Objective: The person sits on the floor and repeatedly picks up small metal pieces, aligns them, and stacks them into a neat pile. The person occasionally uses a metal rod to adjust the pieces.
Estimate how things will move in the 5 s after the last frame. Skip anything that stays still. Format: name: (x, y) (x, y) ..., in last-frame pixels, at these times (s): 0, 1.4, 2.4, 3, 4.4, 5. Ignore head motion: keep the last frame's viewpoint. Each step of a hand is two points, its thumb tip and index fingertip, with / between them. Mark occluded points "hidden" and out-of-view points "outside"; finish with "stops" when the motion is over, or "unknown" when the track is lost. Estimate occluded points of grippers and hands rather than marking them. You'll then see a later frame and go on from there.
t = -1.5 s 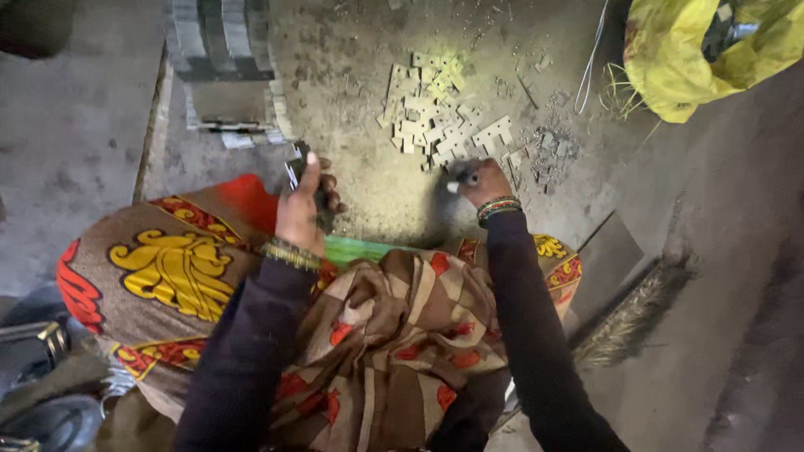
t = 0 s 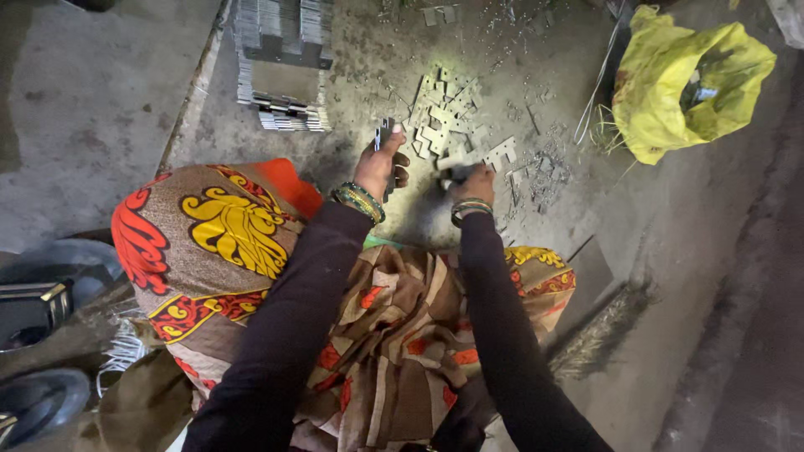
bundle of notched metal plates: (387, 148) (392, 149) (389, 146) (393, 150) (401, 160) (401, 167)
left hand: (396, 127)/(402, 142) (404, 137)/(405, 148) (395, 128)/(406, 142) (400, 128)/(406, 140) (405, 137)/(418, 158) (402, 130)/(418, 153)
right hand: (455, 180)/(477, 166) (472, 202)/(486, 181) (459, 191)/(461, 175) (456, 161)/(466, 138) (437, 185)/(455, 168) (504, 165)/(502, 140)

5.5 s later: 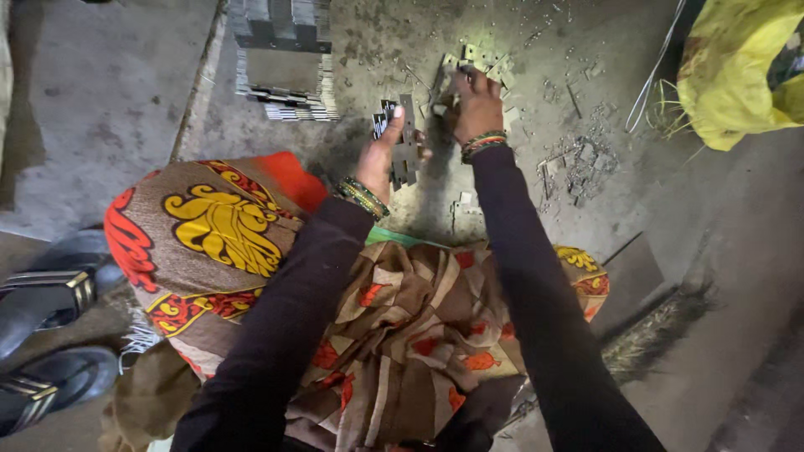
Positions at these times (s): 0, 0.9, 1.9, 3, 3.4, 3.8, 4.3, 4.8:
bundle of notched metal plates: (398, 138) (395, 146) (411, 159) (396, 144) (415, 156) (402, 138) (399, 137) (390, 128)
left hand: (395, 113)/(413, 124) (392, 112)/(415, 128) (406, 116)/(433, 139) (406, 112)/(418, 131) (426, 139)/(438, 140) (416, 130)/(421, 125) (407, 118)/(413, 119) (393, 105)/(403, 110)
right hand: (450, 113)/(453, 71) (483, 135)/(499, 131) (482, 122)/(484, 112) (494, 146)/(504, 132) (474, 179)/(482, 158) (490, 188)/(504, 164) (474, 161)/(477, 153) (476, 124)/(481, 123)

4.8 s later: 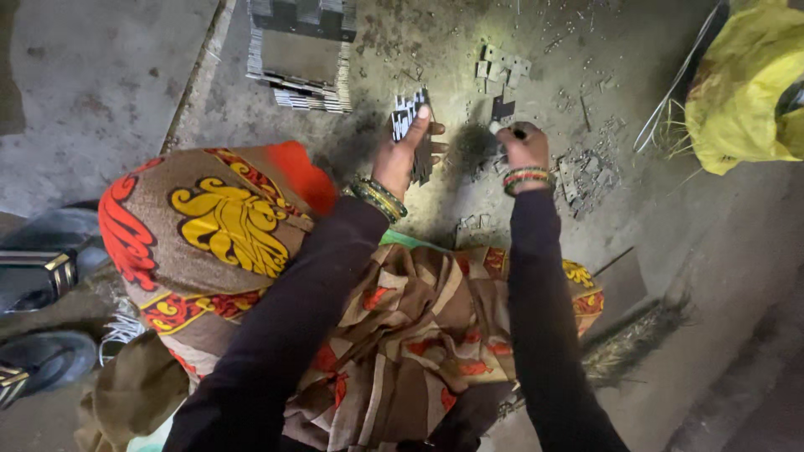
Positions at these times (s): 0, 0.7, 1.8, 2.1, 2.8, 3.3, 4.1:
bundle of notched metal plates: (415, 132) (411, 127) (400, 133) (407, 140) (408, 135) (416, 152) (439, 172)
small notched metal plate: (486, 68) (486, 68) (486, 68) (486, 68) (515, 106) hidden hidden
left hand: (422, 110)/(429, 114) (423, 110)/(424, 110) (414, 112)/(419, 115) (421, 110)/(422, 117) (415, 106)/(419, 111) (419, 117)/(414, 114) (416, 187)/(426, 148)
right hand: (497, 132)/(500, 131) (508, 113)/(519, 90) (460, 209)/(460, 194) (516, 171)/(523, 168) (525, 129)/(528, 122) (437, 182)/(441, 165) (435, 197)/(484, 168)

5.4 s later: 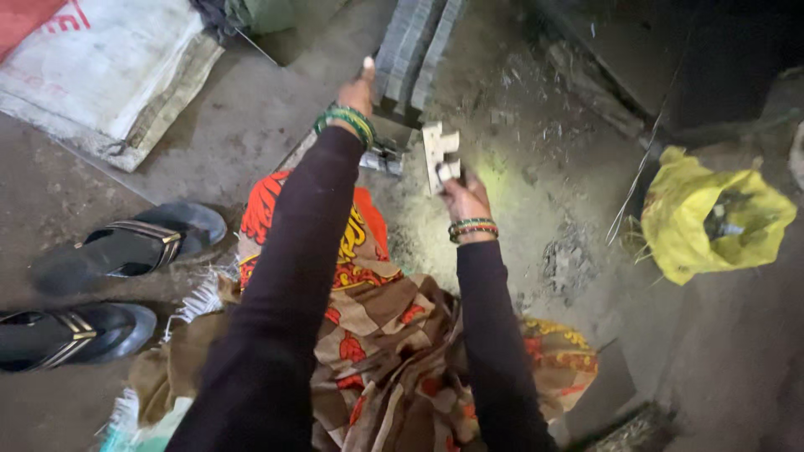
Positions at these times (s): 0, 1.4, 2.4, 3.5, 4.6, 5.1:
bundle of notched metal plates: (441, 157) (400, 131) hidden hidden hidden hidden
long thin metal rod: (636, 176) (636, 176) (656, 183) (690, 15) (640, 108) (652, 96)
left hand: (368, 61)/(366, 82) (382, 55)/(379, 73) (388, 129)/(383, 54) (419, 217)/(429, 195) (415, 211)/(430, 191) (420, 212)/(437, 190)
right hand: (447, 180)/(453, 162) (456, 127)/(440, 117) (595, 219)/(605, 216) (649, 50)/(660, 43) (544, 211)/(554, 198) (704, 51)/(724, 32)

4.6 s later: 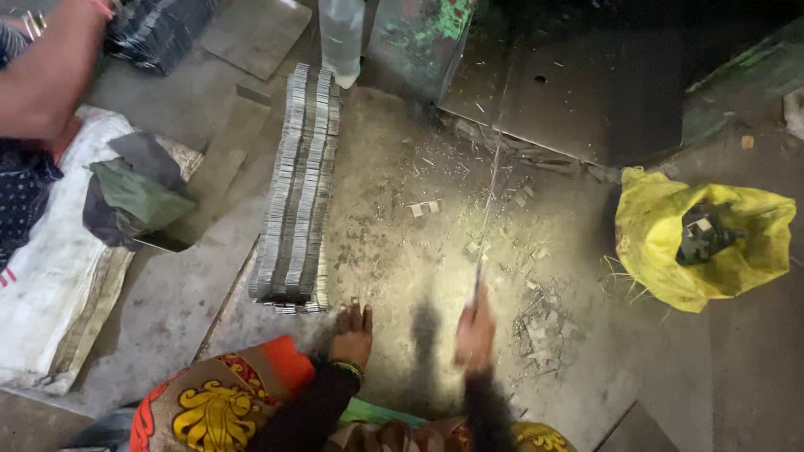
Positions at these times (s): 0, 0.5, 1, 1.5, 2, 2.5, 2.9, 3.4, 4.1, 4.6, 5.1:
long thin metal rod: (489, 207) (478, 208) (463, 209) (473, 218) (481, 226) (488, 232) hidden hidden (561, 330) (588, 241) (584, 197)
left hand: (353, 339)/(364, 311) (358, 338)/(367, 310) (360, 337)/(363, 313) (354, 341)/(357, 316) (349, 345)/(350, 321) (348, 334)/(359, 309) (353, 338)/(352, 320) (352, 365)/(348, 344) (361, 327)/(367, 304) (365, 331)/(371, 308) (363, 336)/(370, 311)
right hand: (470, 311)/(480, 289) (576, 87)/(585, 63) (457, 336)/(474, 311) (513, 47)/(523, 39) (506, 51)/(517, 25) (491, 345)/(496, 318) (506, 390)/(515, 361) (499, 191)/(511, 169) (524, 444)/(535, 410) (553, 307)/(560, 286) (524, 329)/(534, 312)

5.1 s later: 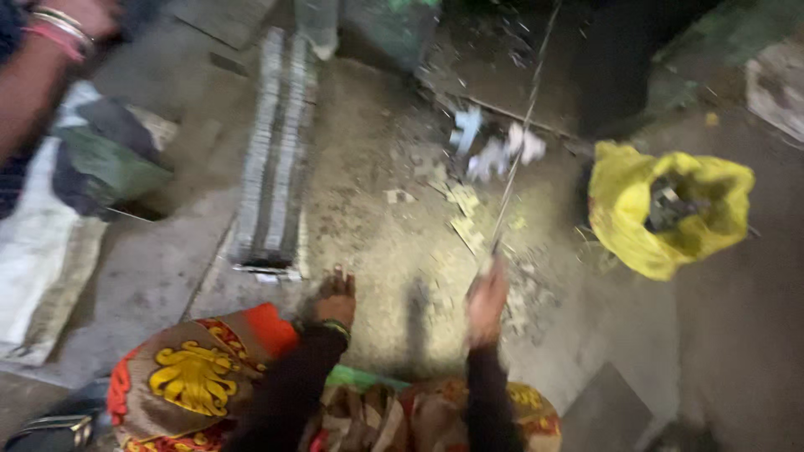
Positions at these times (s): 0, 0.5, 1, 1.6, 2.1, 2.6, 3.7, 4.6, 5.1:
long thin metal rod: (525, 132) (508, 165) (506, 226) (479, 220) (538, 265) (500, 266) (490, 131) (514, 190) (486, 306)
left hand: (343, 297)/(349, 273) (347, 300)/(353, 277) (356, 294)/(360, 274) (355, 291)/(358, 270) (354, 290)/(358, 268) (359, 292)/(363, 269) (357, 296)/(360, 270) (384, 338)/(386, 318) (396, 343)/(395, 323)
right hand: (488, 272)/(497, 257) (500, 232)/(506, 221) (487, 401)/(492, 378) (480, 367)/(486, 339) (512, 426)/(520, 399) outside/(495, 424) (488, 219)/(493, 201) (504, 298)/(511, 272) outside

